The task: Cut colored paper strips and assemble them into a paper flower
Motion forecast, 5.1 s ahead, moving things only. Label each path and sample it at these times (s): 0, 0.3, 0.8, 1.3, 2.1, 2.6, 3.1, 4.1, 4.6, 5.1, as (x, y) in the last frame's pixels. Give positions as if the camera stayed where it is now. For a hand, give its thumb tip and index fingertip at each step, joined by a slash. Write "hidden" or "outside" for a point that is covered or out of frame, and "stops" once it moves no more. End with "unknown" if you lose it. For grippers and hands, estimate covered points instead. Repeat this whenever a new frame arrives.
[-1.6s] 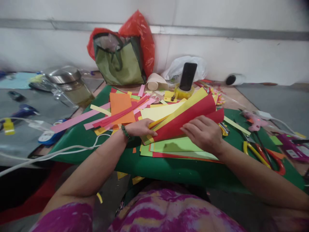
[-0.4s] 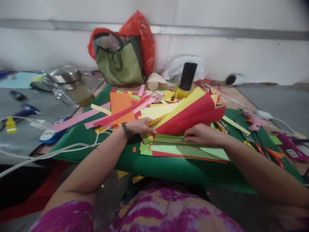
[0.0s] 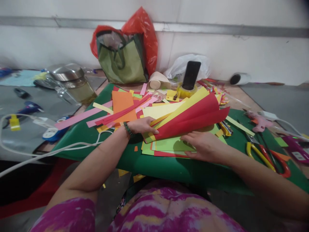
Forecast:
stack of yellow and red paper sheets: (183, 115) (183, 116) (183, 116) (182, 116) (183, 117) (184, 118) (182, 118) (179, 117) (177, 119) (184, 132)
light green paper sheet: hidden hidden hidden hidden hidden (195, 150) (195, 150) (227, 145) hidden hidden
left hand: (161, 134)/(158, 131) (160, 135)/(159, 131) (161, 135)/(158, 132) (161, 134)/(159, 131) (162, 135)/(159, 132) (161, 135)/(161, 131) (165, 138)/(160, 135) (171, 139)/(171, 136) (164, 137)/(166, 137) (176, 162)/(171, 157)
right hand: (186, 149)/(182, 141) (189, 154)/(185, 146) (187, 138)/(189, 139) (190, 131)/(186, 133) (194, 149)/(189, 149) (191, 139)/(188, 140) (186, 130)/(186, 134) (193, 142)/(188, 143) unknown

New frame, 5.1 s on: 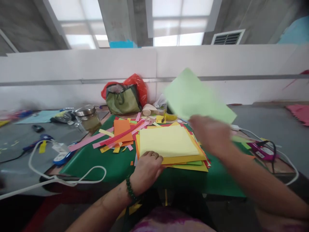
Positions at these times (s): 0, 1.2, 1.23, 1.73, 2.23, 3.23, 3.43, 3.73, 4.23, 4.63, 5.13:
light green paper sheet: hidden (178, 137) (179, 138) (193, 149) (195, 139) (166, 146) (164, 140) (163, 139) (164, 136) (161, 130) (161, 130)
left hand: (164, 167)/(160, 165) (153, 156)/(158, 151) (157, 158)/(163, 151) (167, 157)/(173, 159) (176, 174)/(179, 178) (142, 149)/(141, 152) (143, 146)/(143, 146) (143, 144)/(143, 142) (144, 137)/(142, 136) (143, 128)/(142, 130) (144, 127)/(144, 130)

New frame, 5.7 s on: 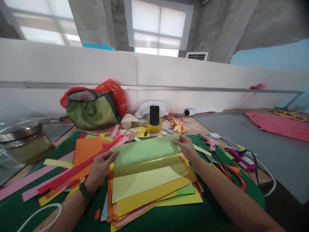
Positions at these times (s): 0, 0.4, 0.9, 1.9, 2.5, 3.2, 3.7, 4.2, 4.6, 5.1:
left hand: (121, 152)/(120, 157) (122, 153)/(120, 159) (120, 153)/(118, 163) (117, 152)/(117, 155) (116, 152)/(116, 157) (118, 152)/(116, 160) (117, 152)/(116, 159) (116, 152)/(113, 161) (116, 153)/(113, 158) (117, 152)/(113, 157)

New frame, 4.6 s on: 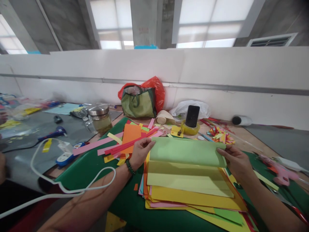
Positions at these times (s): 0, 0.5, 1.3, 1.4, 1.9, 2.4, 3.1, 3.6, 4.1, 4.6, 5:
light green paper sheet: (187, 152) (184, 151) (178, 156) (178, 156) (188, 166) (180, 163) stops
left hand: (157, 142)/(152, 145) (157, 141)/(152, 144) (157, 143)/(156, 136) (156, 142)/(155, 135) (165, 181)/(172, 171) (137, 143)/(130, 143) (129, 139)/(129, 136) (147, 139)/(143, 137) (146, 133)/(146, 134) (148, 133)/(147, 134) (149, 131)/(146, 134)
right hand: (217, 149)/(220, 146) (217, 149)/(218, 145) (203, 157)/(204, 151) (203, 160)/(206, 156) (225, 191)/(217, 190) (213, 189)/(208, 189) (214, 190)/(207, 188) (212, 196)/(208, 189) (213, 196)/(208, 190) (215, 196)/(208, 189) (207, 166)/(202, 157)

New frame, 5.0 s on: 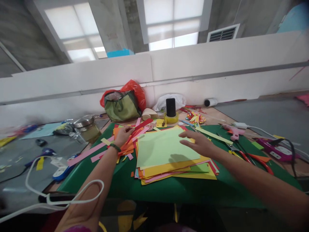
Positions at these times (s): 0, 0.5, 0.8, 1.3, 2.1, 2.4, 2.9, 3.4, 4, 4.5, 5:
red paper strip: (138, 128) (131, 134) (133, 133) (125, 133) (137, 129) (150, 127) (169, 159) (153, 163) (192, 158) (194, 157) (194, 156)
red paper strip: (135, 138) (129, 150) (127, 147) stops
left hand: (135, 129)/(133, 132) (136, 134)/(137, 136) (131, 133)/(130, 136) (128, 131)/(127, 134) (130, 133)/(126, 128) (154, 133)/(154, 118) (161, 160)/(167, 152) (184, 163)/(187, 159) (183, 161)/(191, 156) (187, 158)/(187, 160) (191, 157)/(188, 160)
right hand: (179, 141)/(177, 137) (136, 136)/(137, 135) (147, 131)/(152, 134) (155, 121)/(155, 117) unknown

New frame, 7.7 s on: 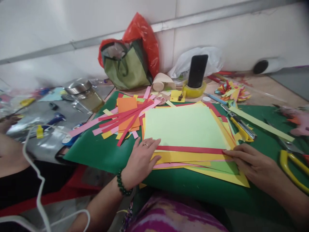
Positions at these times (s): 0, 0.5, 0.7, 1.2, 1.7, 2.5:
left hand: (159, 153)/(162, 142) (151, 152)/(153, 150) (150, 151)/(153, 142) (145, 147)/(151, 146) (141, 147)/(149, 146) (134, 148)/(144, 144)

